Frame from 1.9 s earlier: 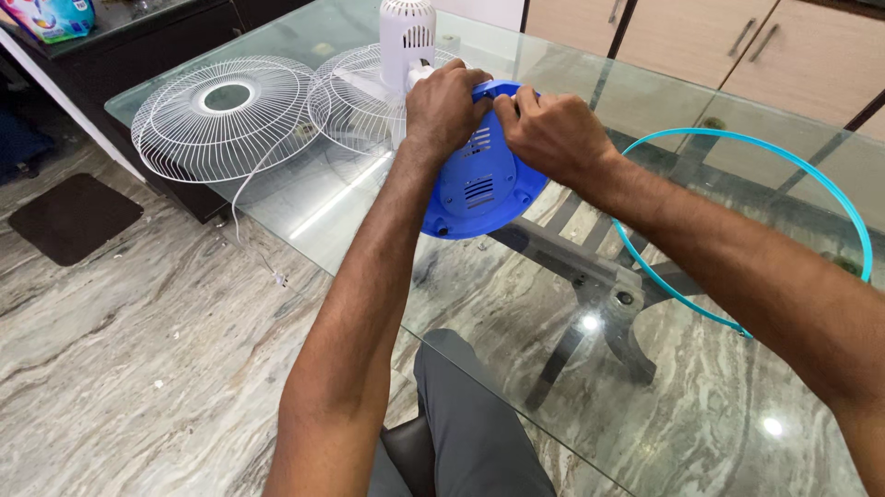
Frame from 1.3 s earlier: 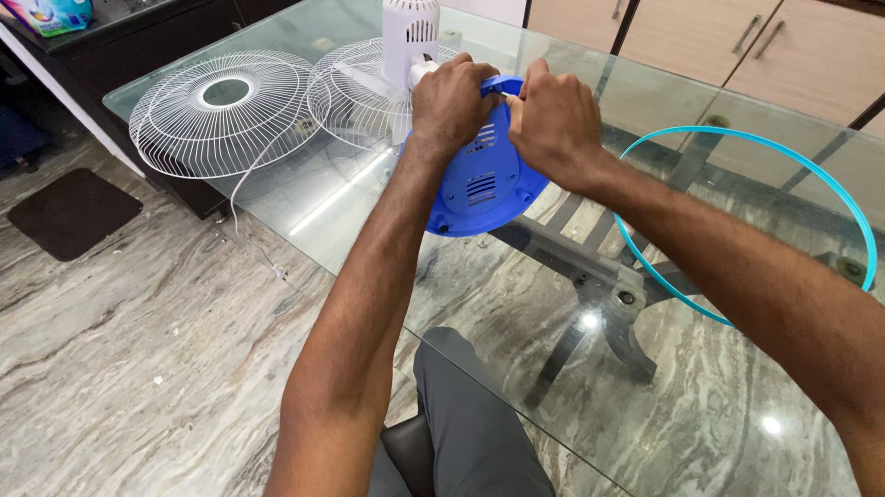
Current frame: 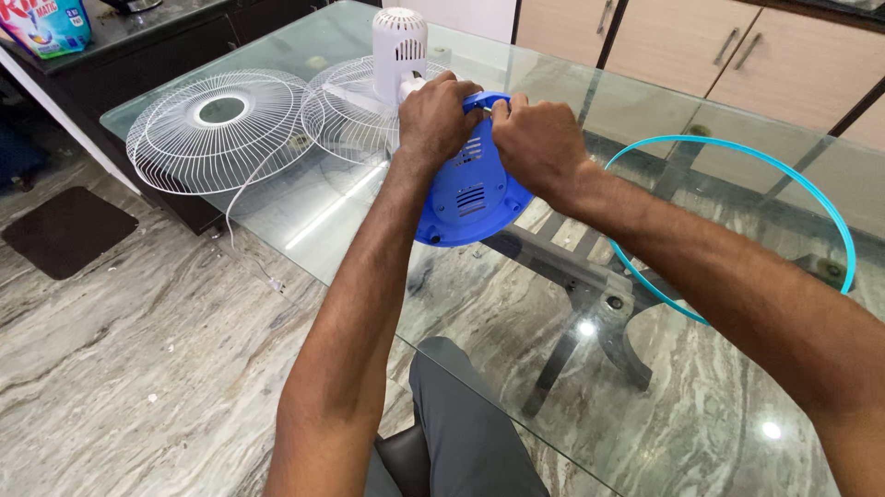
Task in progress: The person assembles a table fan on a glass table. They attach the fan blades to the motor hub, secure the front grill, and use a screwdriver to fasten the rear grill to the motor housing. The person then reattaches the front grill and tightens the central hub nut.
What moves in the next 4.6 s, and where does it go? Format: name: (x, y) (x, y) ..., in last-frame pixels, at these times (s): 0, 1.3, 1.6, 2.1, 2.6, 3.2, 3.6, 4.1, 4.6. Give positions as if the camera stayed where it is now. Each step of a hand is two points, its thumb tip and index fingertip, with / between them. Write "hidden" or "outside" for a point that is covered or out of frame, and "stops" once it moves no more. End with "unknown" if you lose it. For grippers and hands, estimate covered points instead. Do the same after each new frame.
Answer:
small green-handled screwdriver: (491, 110) (491, 114) (489, 115) (487, 112) (491, 110) (487, 112) (491, 113) (513, 130) (586, 181)
left hand: (482, 114)/(479, 97) (482, 112)/(478, 96) (482, 112)/(477, 96) (480, 109)/(480, 96) (484, 108)/(480, 97) (481, 110)/(482, 97) (482, 111)/(479, 97) (462, 146)/(454, 73) (439, 162)/(437, 146)
right hand: (509, 125)/(516, 115) (508, 135)/(511, 116) (505, 138)/(509, 114) (500, 128)/(505, 121) (497, 113)/(512, 124) (501, 135)/(511, 128) (496, 122)/(508, 130) (510, 137)/(526, 148) (557, 166)/(581, 186)

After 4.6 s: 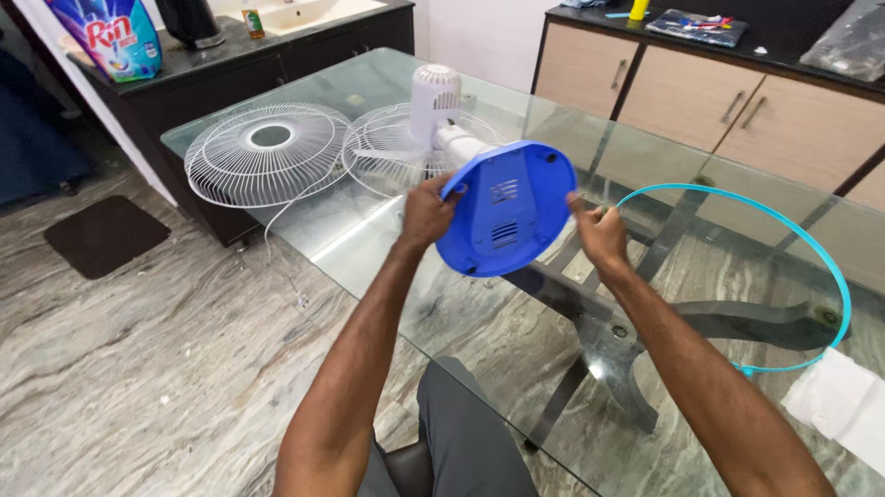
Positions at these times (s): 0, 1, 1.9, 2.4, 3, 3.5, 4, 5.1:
white table fan with blue base: (484, 179) (508, 181) (512, 198) (521, 196) (537, 146) (554, 172) (551, 192) (544, 184)
small green-handled screwdriver: (596, 213) (641, 142) hidden hidden hidden hidden (572, 194) (616, 177)
left hand: (465, 187)/(464, 174) (506, 231)/(495, 202) (472, 192)/(484, 201) (480, 171)/(492, 174) (522, 139)/(527, 138) (544, 179)/(538, 163) (541, 204)/(542, 194) (461, 188)/(450, 168)
right hand: (570, 198)/(591, 217) (609, 154)/(633, 161) (496, 191)/(524, 189) (514, 204)/(539, 197) (578, 182)/(589, 141) (591, 204)/(597, 179) (586, 207)/(590, 198) (600, 199)/(617, 183)

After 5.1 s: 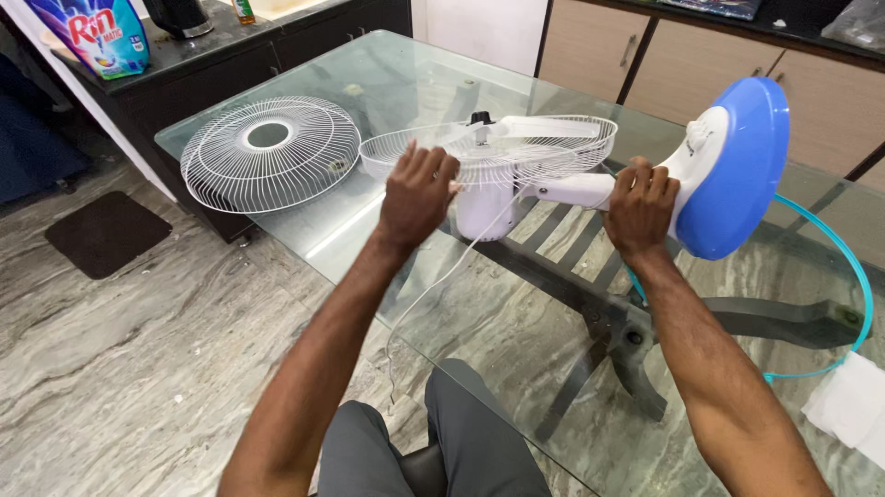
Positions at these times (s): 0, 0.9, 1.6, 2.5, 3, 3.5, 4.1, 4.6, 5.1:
white table fan with blue base: (553, 182) (564, 197) (560, 177) (559, 186) (557, 191) (559, 203) (559, 203) (557, 200) (553, 197)
small green-handled screwdriver: (629, 171) (618, 240) (600, 130) (587, 150) (608, 135) (617, 138) (681, 147) hidden hidden
left hand: (465, 189)/(453, 170) (475, 254)/(477, 247) (444, 200)/(423, 187) (391, 179)/(373, 193) (395, 197)/(401, 204) (405, 227)/(409, 233) (379, 184)/(378, 200) (392, 206)/(385, 189) (390, 215)/(383, 188)
right hand: (611, 194)/(630, 178) (589, 257)/(613, 253) (591, 128)/(593, 143) (577, 141)/(585, 141) (587, 140)/(597, 143) (583, 148)/(597, 146) (666, 145)/(678, 146) (604, 216)/(623, 190) (611, 212)/(616, 201)

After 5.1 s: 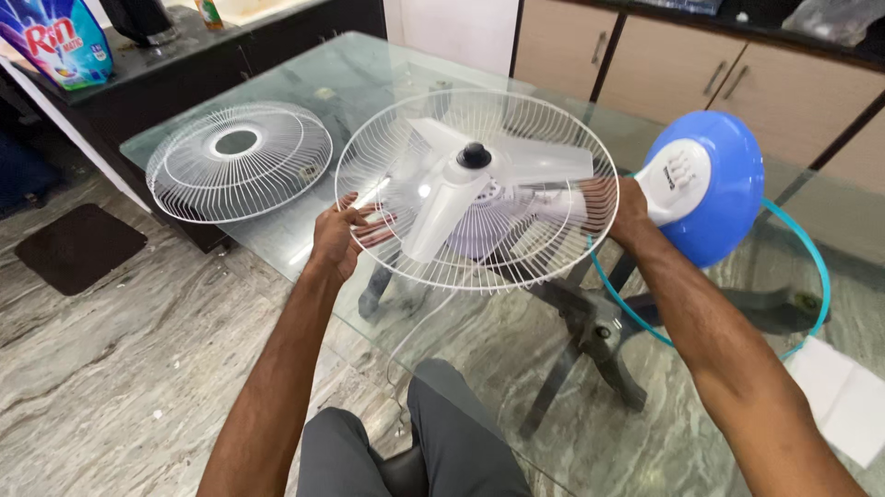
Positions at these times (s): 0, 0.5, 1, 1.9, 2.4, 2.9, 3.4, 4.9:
white table fan with blue base: (528, 199) (527, 204) (527, 209) (526, 212) (529, 209) (531, 208) (521, 212) (524, 218)
small green-handled screwdriver: hidden hidden hidden (580, 109) (556, 128) (531, 147) (505, 167) (478, 151)
left hand: (365, 222)/(358, 194) (355, 224)/(355, 197) (349, 228)/(349, 199) (348, 205)/(351, 202) (336, 195)/(356, 205) (319, 196)/(348, 208) (326, 197)/(369, 202) (448, 205)/(450, 160)
right hand: (586, 212)/(591, 200) (587, 241)/(584, 206) (583, 242)/(581, 208) (571, 121)/(569, 147) (551, 139)/(557, 162) (542, 141)/(551, 163) (493, 144)/(474, 155) (462, 176)/(482, 161)

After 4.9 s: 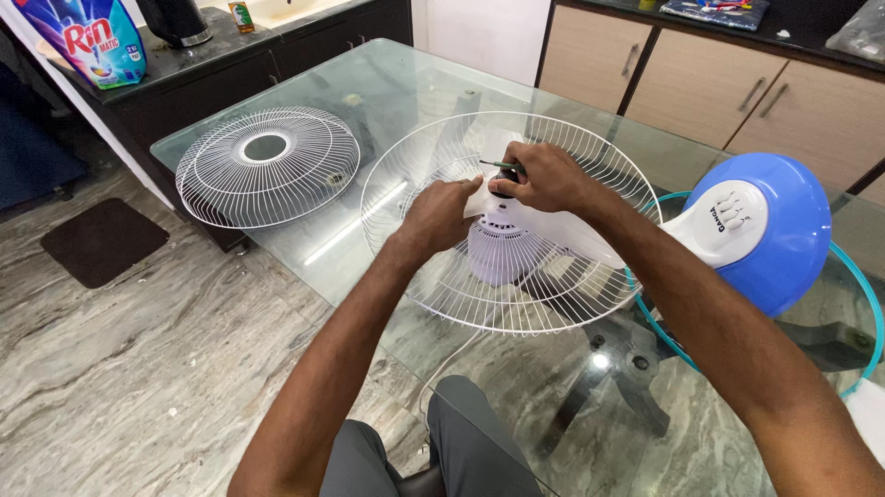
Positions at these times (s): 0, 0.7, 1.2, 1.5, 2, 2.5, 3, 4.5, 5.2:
small green-handled screwdriver: (509, 167) (536, 163) (523, 168) (509, 166) (522, 163) (524, 179) (581, 175) (562, 164) (540, 184)
left hand: (476, 221)/(480, 175) (467, 220)/(484, 175) (468, 221)/(485, 174) (471, 221)/(479, 172) (481, 240)/(472, 183) (473, 237)/(465, 183) (492, 185)/(489, 157) (479, 176)/(476, 154) (496, 232)/(486, 181)
right hand: (492, 192)/(513, 177) (510, 189)/(506, 167) (502, 197)/(507, 176) (492, 194)/(517, 179) (491, 173)/(518, 163) (503, 192)/(507, 168) (547, 189)/(573, 166) (553, 159)/(557, 147) (531, 186)/(528, 172)

